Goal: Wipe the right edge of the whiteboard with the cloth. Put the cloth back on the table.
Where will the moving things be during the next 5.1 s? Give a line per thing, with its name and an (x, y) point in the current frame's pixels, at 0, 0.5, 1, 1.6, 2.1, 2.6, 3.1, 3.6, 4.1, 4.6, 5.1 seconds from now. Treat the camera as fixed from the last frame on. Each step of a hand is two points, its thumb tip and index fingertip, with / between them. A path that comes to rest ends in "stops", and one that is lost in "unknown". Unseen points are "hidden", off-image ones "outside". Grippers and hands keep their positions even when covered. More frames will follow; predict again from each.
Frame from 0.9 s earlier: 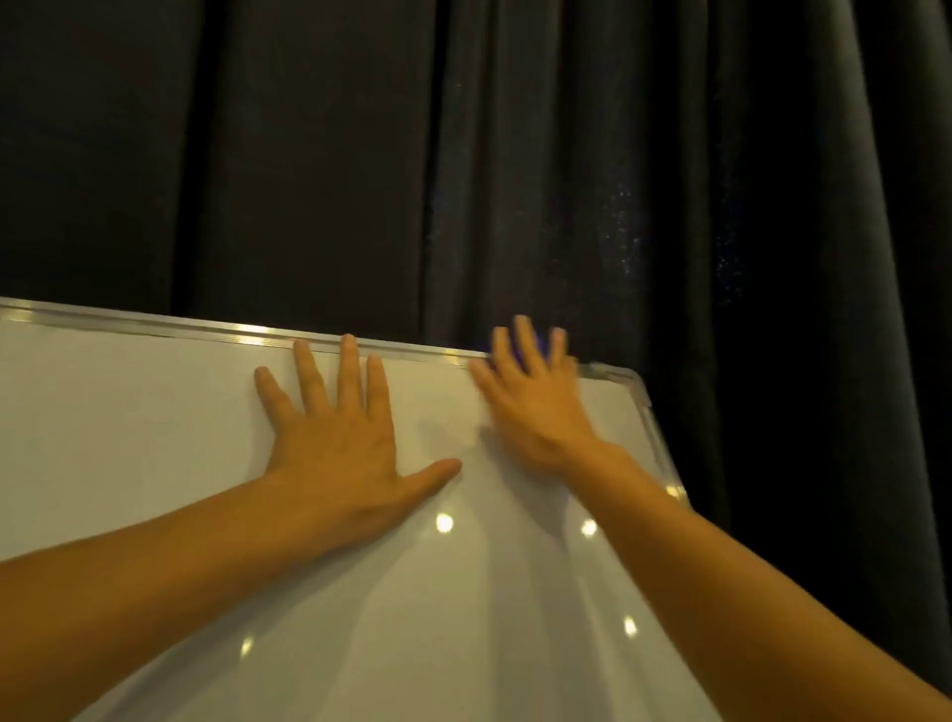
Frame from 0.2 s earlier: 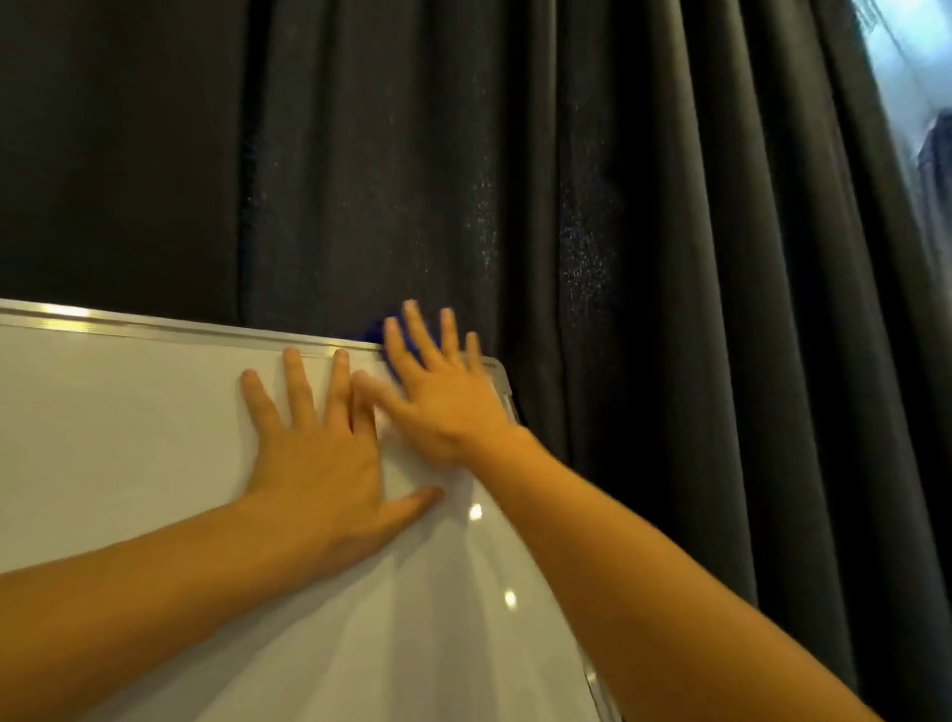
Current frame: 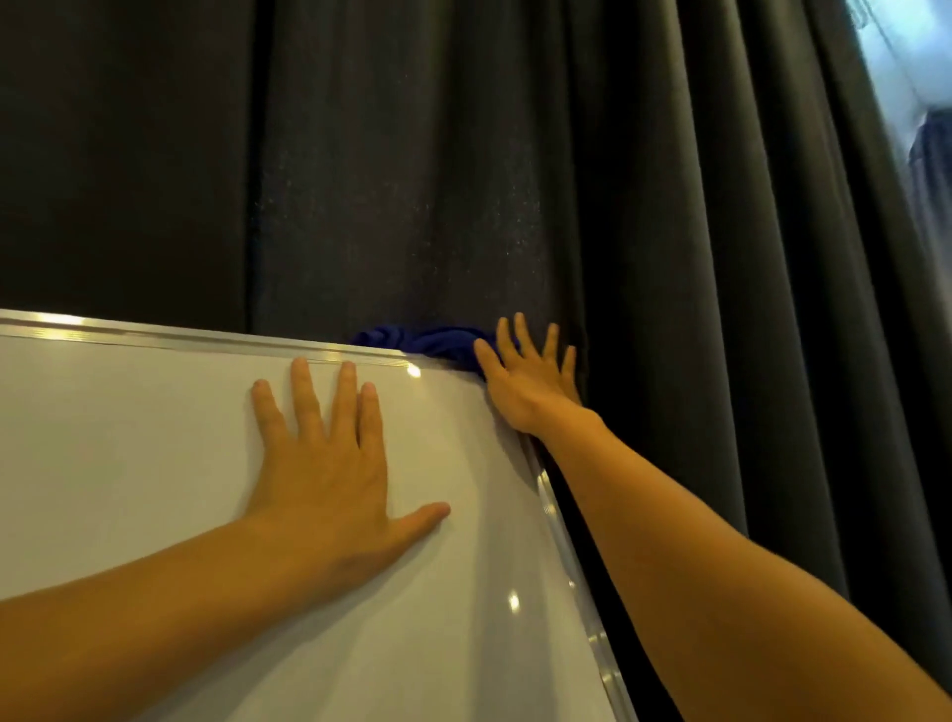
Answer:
blue cloth: (443, 344) (432, 347) (453, 352) outside hidden hidden hidden hidden outside outside outside
left hand: (445, 499)/(367, 374) (442, 499)/(366, 380) (462, 506)/(380, 384) outside/(438, 550) unknown
right hand: (478, 344)/(505, 316) (471, 353)/(475, 325) (522, 371)/(517, 353) (659, 607)/(673, 626) unknown

